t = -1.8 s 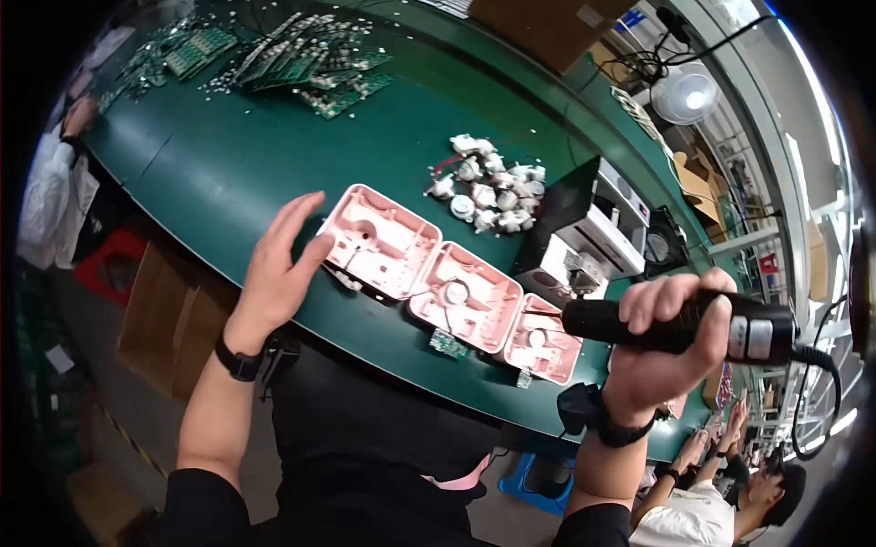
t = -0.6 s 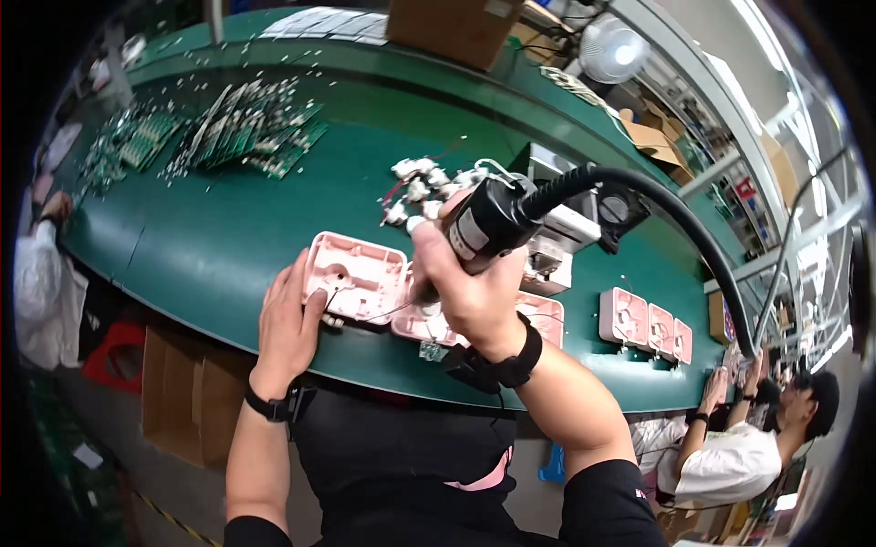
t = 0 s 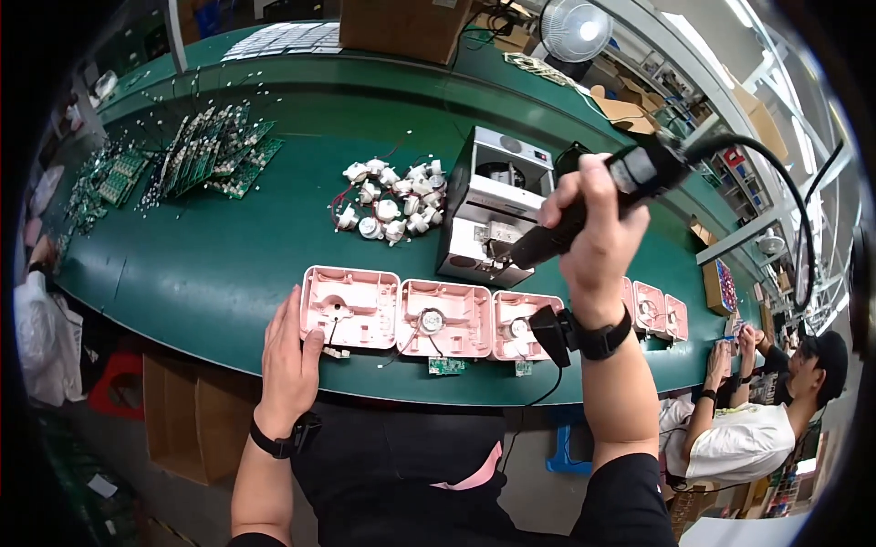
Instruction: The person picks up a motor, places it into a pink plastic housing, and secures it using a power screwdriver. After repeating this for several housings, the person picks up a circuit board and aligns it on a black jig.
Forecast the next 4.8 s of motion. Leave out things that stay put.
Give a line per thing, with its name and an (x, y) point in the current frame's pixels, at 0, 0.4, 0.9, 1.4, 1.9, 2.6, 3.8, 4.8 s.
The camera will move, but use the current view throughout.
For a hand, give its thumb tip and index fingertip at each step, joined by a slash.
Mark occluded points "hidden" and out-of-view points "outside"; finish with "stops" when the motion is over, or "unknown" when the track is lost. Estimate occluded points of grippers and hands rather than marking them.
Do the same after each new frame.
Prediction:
black electric screwdriver: (595, 202) (653, 324) (686, 361) (667, 384) (645, 402) (429, 243) (634, 233) (327, 234)
small white motor with wires: (346, 219) (346, 219) (334, 214) (271, 220) (337, 313) (349, 307) (341, 307) (341, 307)
left hand: (318, 327)/(296, 289) (321, 248)/(328, 218) (337, 234)/(341, 203) (272, 220)/(283, 210) (333, 329)/(349, 305) (341, 317)/(356, 284) (310, 313)/(305, 270) (317, 314)/(313, 283)
right hand: (595, 164)/(589, 166) (708, 308)/(673, 249) (713, 363)/(690, 312) (700, 395)/(677, 335) (664, 424)/(658, 348) (362, 246)/(385, 215) (609, 198)/(610, 188) (276, 254)/(295, 214)

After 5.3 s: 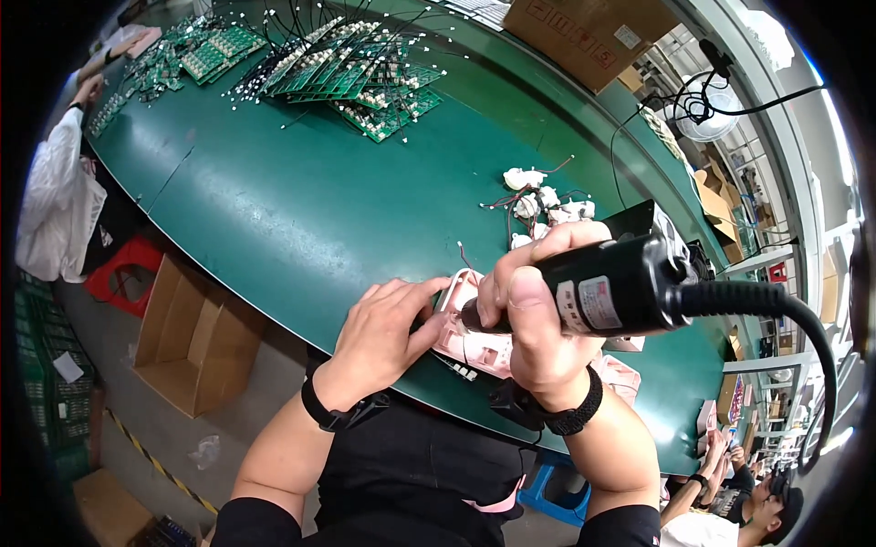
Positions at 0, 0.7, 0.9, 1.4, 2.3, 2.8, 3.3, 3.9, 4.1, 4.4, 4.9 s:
black electric screwdriver: (582, 290) (729, 393) (669, 428) (658, 448) (711, 445) (639, 346) (629, 353) (617, 364) (613, 367) (606, 371) (594, 356)
small white motor with wires: (441, 306) (441, 306) (441, 306) (533, 369) (693, 398) stops
pink plastic housing: (475, 328) (475, 328) (475, 328) (557, 377) (680, 391) stops
pink plastic housing: (545, 358) (545, 358) (545, 358) (607, 397) (703, 408) stops
pink plastic housing: (620, 379) (620, 379) (620, 379) (666, 416) (721, 426) stops
green circuit board panel with wires: hidden hidden hidden hidden hidden hidden hidden hidden (318, 69) (326, 79) (291, 67)
left hand: (440, 322)/(446, 284) (417, 312)/(424, 288) (423, 304)/(431, 281) (496, 390)/(502, 354) (600, 429)/(606, 383) (400, 321)/(369, 280) (309, 220)/(278, 188) (293, 205)/(272, 189) (264, 91)/(270, 102) (279, 83)/(280, 99) (273, 81)/(274, 93)
right hand: (496, 286)/(536, 243) (731, 363)/(721, 361) (657, 405)/(663, 407) (652, 426)/(651, 420) (714, 421)/(711, 416) (652, 316)/(641, 317) (595, 399)/(621, 375) (581, 414)/(611, 391) (582, 405)/(610, 385) (576, 403)/(603, 387) (561, 402)/(597, 383)

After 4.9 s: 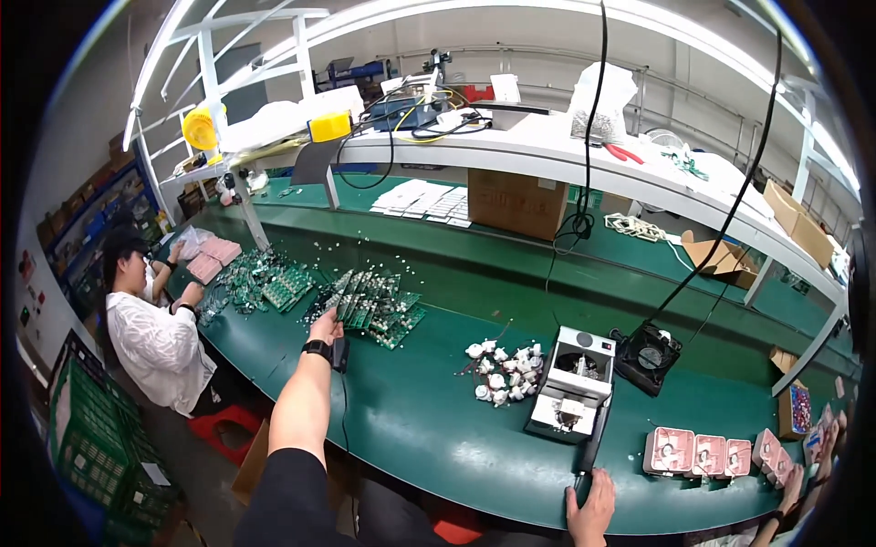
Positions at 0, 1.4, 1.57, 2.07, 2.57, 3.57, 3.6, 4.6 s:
black slotted jig: hidden (528, 116) (528, 116) (528, 116) (519, 111) (490, 447) stops
green circuit board panel with wires: (360, 301) (373, 306) (373, 306) (373, 306) (373, 306) (377, 304) (377, 304) (370, 253)
left hand: (351, 308)/(354, 316) (373, 470)/(364, 459) (387, 423)/(375, 405) (389, 411)/(373, 391) (391, 411)/(376, 391) (351, 315)/(357, 320) (349, 313)/(354, 318) (362, 284)/(361, 280)
right hand: (578, 498)/(604, 475) (623, 418)/(639, 402) (604, 297)/(615, 277) outside (547, 120)/(550, 116) (490, 498)/(500, 478) stops

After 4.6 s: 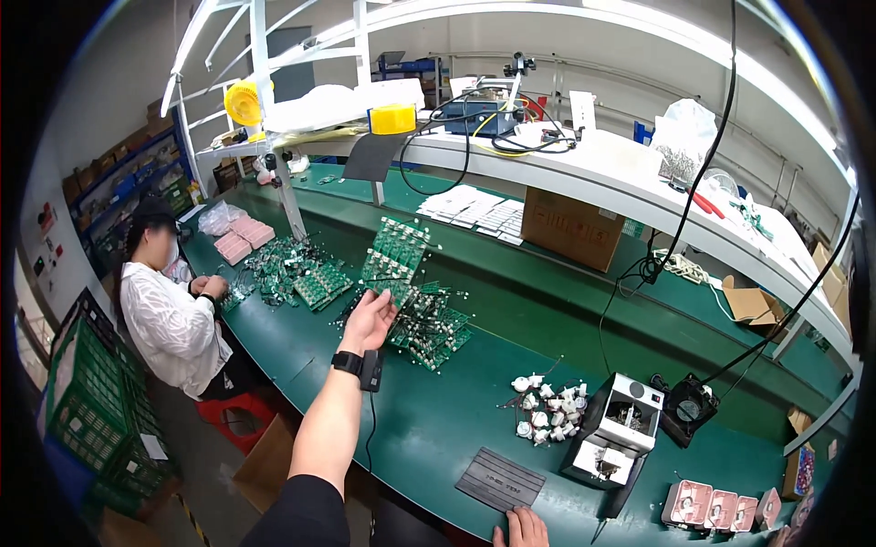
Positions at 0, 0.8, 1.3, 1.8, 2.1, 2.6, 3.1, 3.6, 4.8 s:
black slotted jig: (500, 483) (499, 482) (497, 483) (478, 505) (471, 509) (473, 510) (479, 508) stops
green circuit board panel with wires: (394, 260) (574, 474) (533, 455) (514, 471) (498, 477) (495, 479) (503, 481) (499, 485) (502, 448)
left hand: (383, 295)/(381, 289) (487, 496)/(484, 457) (484, 502)/(480, 449) (457, 519)/(463, 464) (460, 483)/(460, 461) (464, 478)/(461, 465) (466, 481)/(463, 470) (463, 480)/(462, 470) (485, 506)/(481, 479)
right hand: (501, 531)/(513, 514) (561, 494)/(564, 477) (531, 471)/(533, 461) (514, 488)/(516, 477) (497, 493)/(500, 481) (496, 499)/(505, 471) (507, 490)/(510, 465) (490, 506)/(502, 448) (542, 458)/(533, 458)

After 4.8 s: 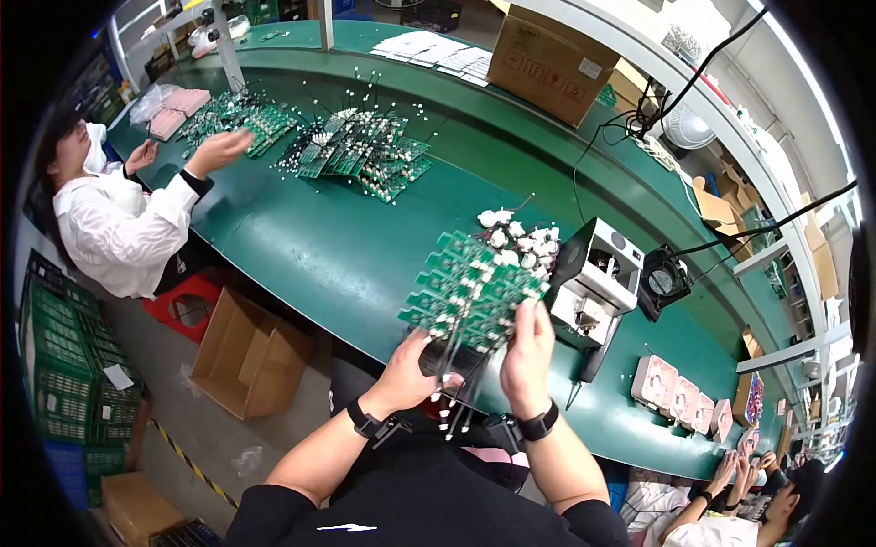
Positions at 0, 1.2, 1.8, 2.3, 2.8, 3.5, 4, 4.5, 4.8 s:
black slotted jig: (452, 366) (434, 361) (432, 357) (427, 356) (425, 356) (449, 321) stops
green circuit board panel with wires: (472, 290) (476, 332) (458, 335) (451, 335) (477, 316) (483, 328) (469, 352) (475, 347) (466, 328)
left hand: (456, 362)/(450, 328) (420, 341)/(413, 298) (429, 362)/(419, 311) (429, 360)/(418, 312) (433, 360)/(420, 308) (445, 364)/(453, 334) (445, 351)/(456, 341) (462, 358)/(484, 344) (464, 333)/(480, 324)
right hand: (519, 304)/(508, 304) (483, 310)/(494, 300) (463, 322)/(473, 311) (454, 332)/(459, 308) (477, 270)/(491, 262) (525, 287)/(519, 294) (462, 311)/(476, 309) (446, 295)/(463, 289) (431, 278)/(449, 272)

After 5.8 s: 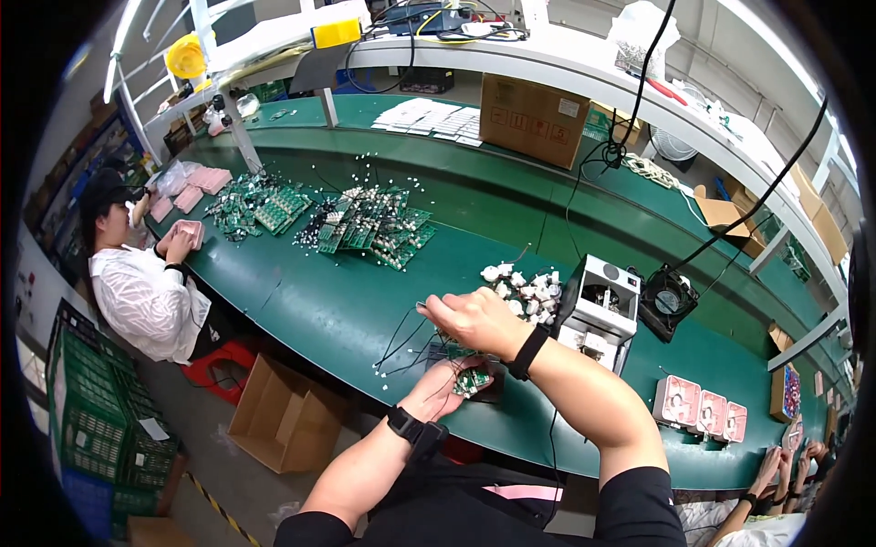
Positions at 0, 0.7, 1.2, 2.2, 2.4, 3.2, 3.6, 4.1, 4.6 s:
black slotted jig: (472, 376) (472, 376) (472, 376) (472, 376) (453, 375) (463, 376) (466, 373) (475, 383) (475, 383)
green circuit board panel with wires: (458, 358) (393, 300) stops
green circuit board panel with wires: hidden (350, 225) (356, 221) (512, 395) (505, 343) (479, 329) (491, 303) (447, 349) (474, 340)
left hand: (478, 357)/(487, 358) (358, 272)/(365, 283) (326, 228)/(328, 234) (473, 424)/(469, 401) (449, 390)/(429, 352) (453, 388)/(435, 347) (450, 386)/(433, 349) (429, 370)/(437, 349) (459, 358)/(463, 347)
right hand: (432, 308)/(450, 304) (444, 282)/(447, 269) (543, 422)/(548, 415) (536, 388)/(546, 365) (517, 339)/(527, 323) (473, 318)/(490, 297) (490, 288)/(505, 278) (513, 347)/(520, 333) (467, 327)/(482, 310)

